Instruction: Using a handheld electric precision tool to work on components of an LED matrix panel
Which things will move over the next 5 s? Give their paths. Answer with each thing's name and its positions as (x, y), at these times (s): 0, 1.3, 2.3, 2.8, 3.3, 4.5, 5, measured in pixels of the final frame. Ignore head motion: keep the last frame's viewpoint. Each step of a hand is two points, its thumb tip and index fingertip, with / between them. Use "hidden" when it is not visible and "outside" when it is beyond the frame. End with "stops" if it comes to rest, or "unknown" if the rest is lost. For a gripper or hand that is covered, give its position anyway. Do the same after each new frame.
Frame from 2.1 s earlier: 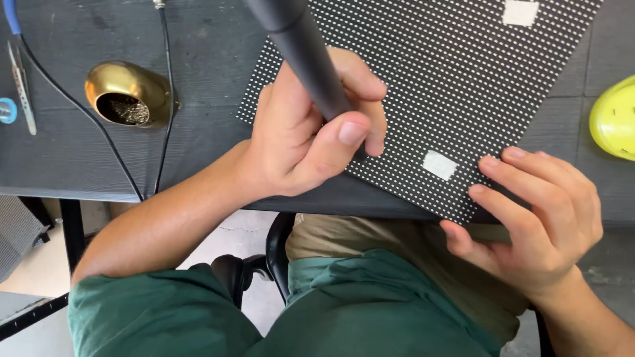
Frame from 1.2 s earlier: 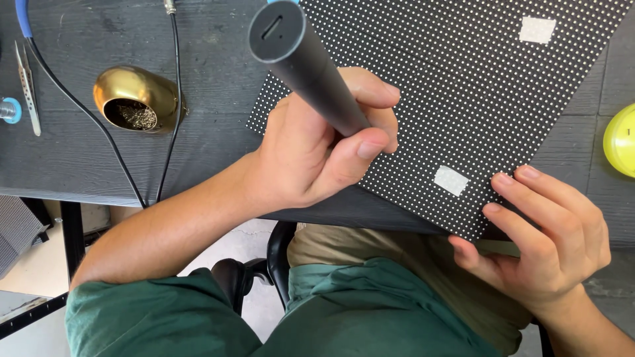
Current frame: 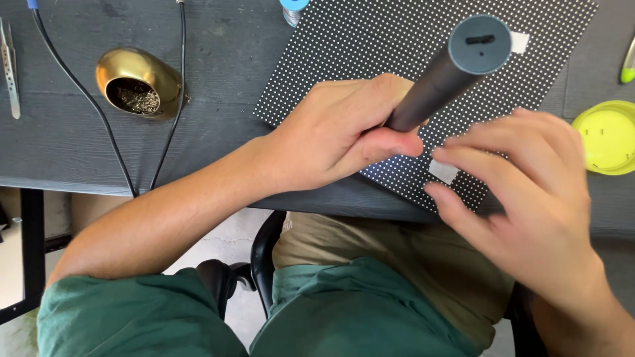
dark gray electric screwdriver: (439, 84) (445, 81) (421, 65) (415, 97) (411, 109) (379, 132) (399, 136)
left hand: (408, 147)/(410, 122) (397, 147)/(418, 110) (401, 141)/(405, 115) (419, 153)/(428, 123) (436, 156)/(438, 133) (415, 160)/(412, 165) unknown
right hand: (432, 175)/(440, 160) (387, 141)/(392, 141) (593, 141)/(582, 143) unknown

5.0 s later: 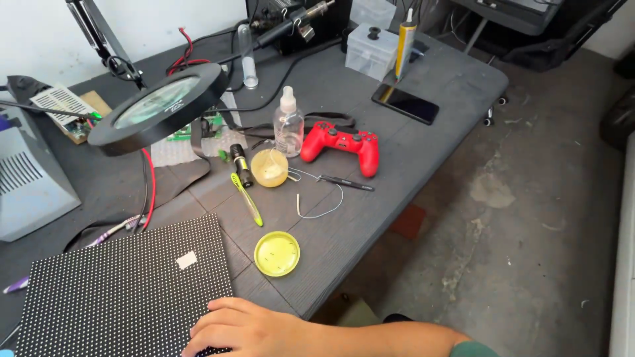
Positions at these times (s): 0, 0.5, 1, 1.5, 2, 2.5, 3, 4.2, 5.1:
right hand: outside/(189, 352) outside outside outside outside/(194, 345) outside outside outside outside

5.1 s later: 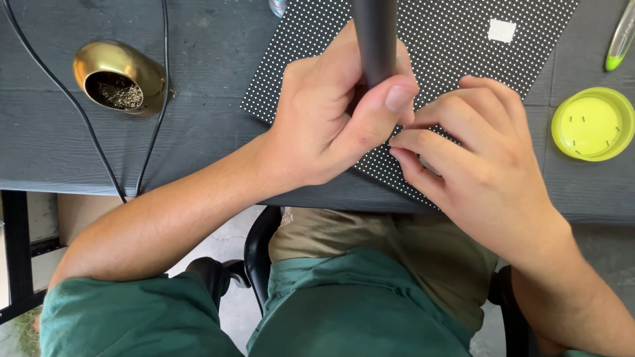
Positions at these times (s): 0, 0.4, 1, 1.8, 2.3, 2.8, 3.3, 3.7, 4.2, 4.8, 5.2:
dark gray electric screwdriver: (377, 38) (357, 14) (443, 93) (478, 126) (540, 126) (515, 138) (514, 136) (511, 134) (506, 137) (499, 136) (493, 148)
left hand: (400, 83)/(404, 95) (423, 80)/(424, 90) (481, 148)/(462, 148) (487, 164)/(464, 147) (513, 169)/(486, 144) (502, 169)/(475, 146) (506, 167)/(474, 146) (507, 165)/(476, 144) (510, 168)/(475, 146) (506, 166)/(480, 142) (504, 169)/(472, 149)
right hand: (398, 136)/(402, 141) (603, 129)/(609, 132) (633, 126)/(634, 129) (458, 222)/(483, 152) (453, 222)/(485, 162) (452, 216)/(483, 159) (448, 216)/(484, 165) (448, 217)/(482, 158) (449, 216)/(475, 166) (449, 215)/(475, 164) (458, 178)/(485, 165)

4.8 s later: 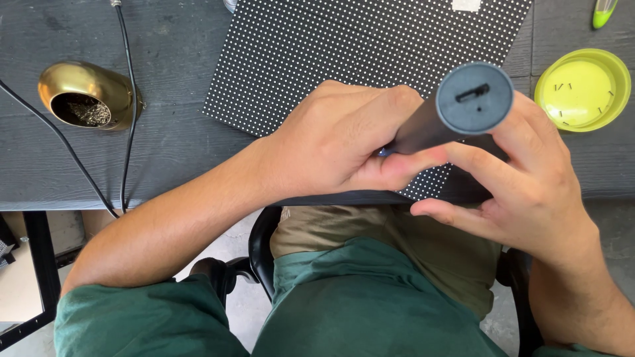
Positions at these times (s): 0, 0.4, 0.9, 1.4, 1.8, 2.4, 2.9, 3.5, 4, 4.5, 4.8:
dark gray electric screwdriver: (434, 124) (427, 138) (421, 131) (422, 94) (456, 135) (459, 146) (496, 167) (484, 153) (495, 169) stops
left hand: (443, 156)/(415, 132) (441, 160)/(407, 140) (416, 163)/(435, 94) (429, 166)/(421, 142) (455, 185)/(419, 164) (458, 192)/(430, 156) (483, 198)/(465, 163) (484, 188)/(462, 161) (476, 190)/(476, 153) (468, 188)/(485, 150) (471, 185)/(472, 155)
right hand: (412, 206)/(436, 151) (418, 167)/(446, 151) (388, 156)/(407, 147) (559, 100)/(575, 106) (604, 83)/(611, 86) (633, 88)/(627, 74) outside (474, 189)/(475, 176) (429, 180)/(454, 137) (427, 180)/(451, 142) (430, 179)/(461, 131)

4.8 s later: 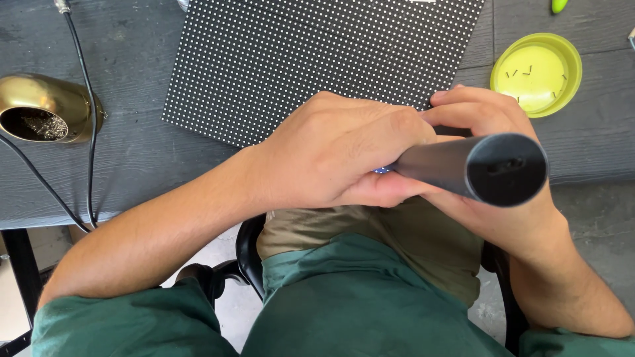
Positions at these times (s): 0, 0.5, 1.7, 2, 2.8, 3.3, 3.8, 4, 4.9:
dark gray electric screwdriver: (449, 166) (447, 162) (385, 127) (364, 62) (403, 127) (376, 142) (353, 128) (352, 128) (390, 149)
left hand: (423, 182)/(427, 150) (432, 184)/(424, 151) (412, 180)/(396, 159) (417, 146)/(418, 143) (438, 178)/(431, 170) (436, 187)/(438, 173) (394, 168)/(411, 145) (392, 167)/(408, 145) (406, 175)/(425, 155)
right hand: (396, 175)/(423, 124) (391, 177)/(423, 124) (387, 160)/(404, 155) (489, 117)/(502, 115) outside outside outside outside outside

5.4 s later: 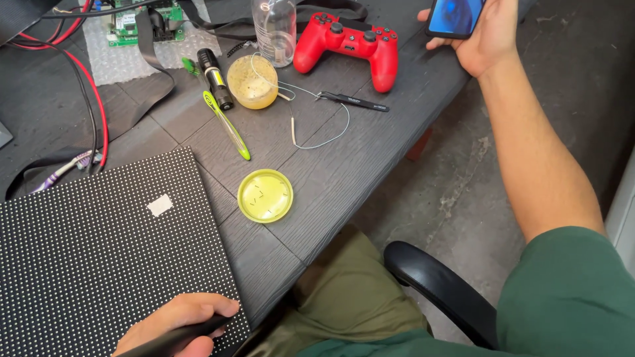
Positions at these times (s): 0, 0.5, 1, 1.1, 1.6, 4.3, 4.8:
dark gray electric screwdriver: (174, 339) (169, 344) (169, 346) (169, 347) (162, 353) (184, 320) (212, 286)
black smartphone: (455, 15) (454, 21) (444, 21) (444, 22) (447, 22) hidden hidden
left hand: (207, 344)/(216, 314) (208, 344)/(218, 313) (206, 346)/(216, 315) (206, 347)/(215, 314) (204, 344)/(215, 313) (203, 346)/(179, 332) (220, 325)/(197, 312)
right hand: outside outside (449, 5)/outside outside outside unknown

